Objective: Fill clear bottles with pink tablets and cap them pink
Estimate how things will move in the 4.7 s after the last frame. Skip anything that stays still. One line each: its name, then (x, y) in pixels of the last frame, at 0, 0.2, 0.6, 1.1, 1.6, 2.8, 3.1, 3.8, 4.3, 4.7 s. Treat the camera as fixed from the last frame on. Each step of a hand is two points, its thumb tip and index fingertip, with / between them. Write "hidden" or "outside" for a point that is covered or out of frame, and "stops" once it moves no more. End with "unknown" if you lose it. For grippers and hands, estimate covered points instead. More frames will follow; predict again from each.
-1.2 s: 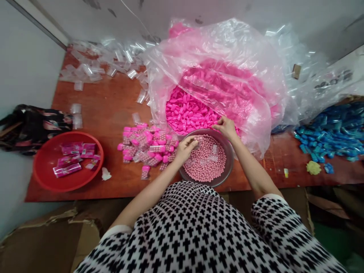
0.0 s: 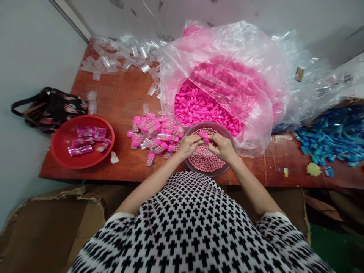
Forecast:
clear plastic bottle: (201, 140) (201, 142) (204, 149) (201, 142) (175, 130) hidden hidden hidden hidden hidden
clear plastic bottle: hidden hidden hidden hidden hidden (196, 145) (201, 142) (182, 144) (196, 143) (202, 143)
left hand: (204, 142)/(206, 141) (204, 143)/(205, 146) (202, 146)/(203, 145) (201, 138)/(199, 138) (179, 125)/(178, 123) (195, 148)/(195, 142) (201, 144)/(201, 139) (186, 145)/(186, 142) (198, 143)/(199, 140) (202, 144)/(203, 140)
right hand: (209, 142)/(206, 140) (208, 144)/(206, 142) (206, 147)/(200, 136) (197, 145)/(201, 129) (195, 143)/(195, 128) (198, 147)/(197, 143) (207, 145)/(205, 138) (202, 143)/(199, 143) (200, 147)/(200, 142) (208, 144)/(203, 140)

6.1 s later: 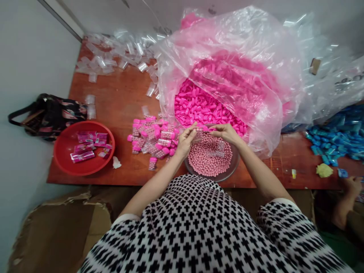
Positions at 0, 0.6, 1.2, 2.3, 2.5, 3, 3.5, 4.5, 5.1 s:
clear plastic bottle: (198, 135) (203, 146) (205, 148) (201, 149) (205, 154) (198, 154) (143, 133) hidden hidden
pink bottle cap: (205, 128) (214, 141) (215, 144) (208, 148) (212, 154) (202, 154) (149, 130) hidden hidden
clear plastic bottle: hidden hidden hidden hidden hidden (220, 150) (221, 146) (211, 150) (188, 150)
left hand: (197, 132)/(199, 128) (204, 145)/(205, 140) (205, 147)/(207, 143) (201, 148)/(203, 142) (206, 154)/(209, 151) (199, 152)/(203, 148) (148, 133)/(147, 128) (212, 152)/(213, 148) (191, 150)/(191, 144)
right hand: (210, 133)/(208, 131) (210, 146)/(210, 138) (212, 149)/(211, 140) (218, 154)/(213, 144) (216, 154)/(209, 149) (199, 149)/(194, 150) (218, 142)/(217, 141) (214, 151)/(210, 146) (200, 151)/(198, 149)

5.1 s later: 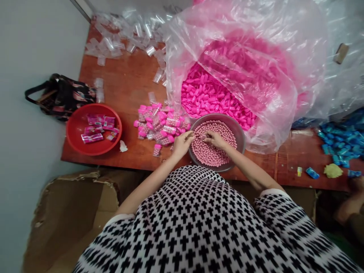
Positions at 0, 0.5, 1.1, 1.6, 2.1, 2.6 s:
clear plastic bottle: (192, 137) (209, 138) (200, 139) (200, 136) (198, 132) (190, 118)
pink bottle cap: hidden hidden hidden hidden (204, 107) (201, 114)
left hand: (195, 138)/(195, 132) (209, 140)/(209, 135) (205, 141)/(205, 136) (204, 136)/(206, 132) (201, 132)/(203, 128) (190, 118)/(191, 116)
right hand: (203, 141)/(201, 138) (213, 142)/(210, 133) (218, 137)/(216, 138) (216, 133)/(215, 134) (201, 106)/(202, 106) (201, 111)/(198, 107)

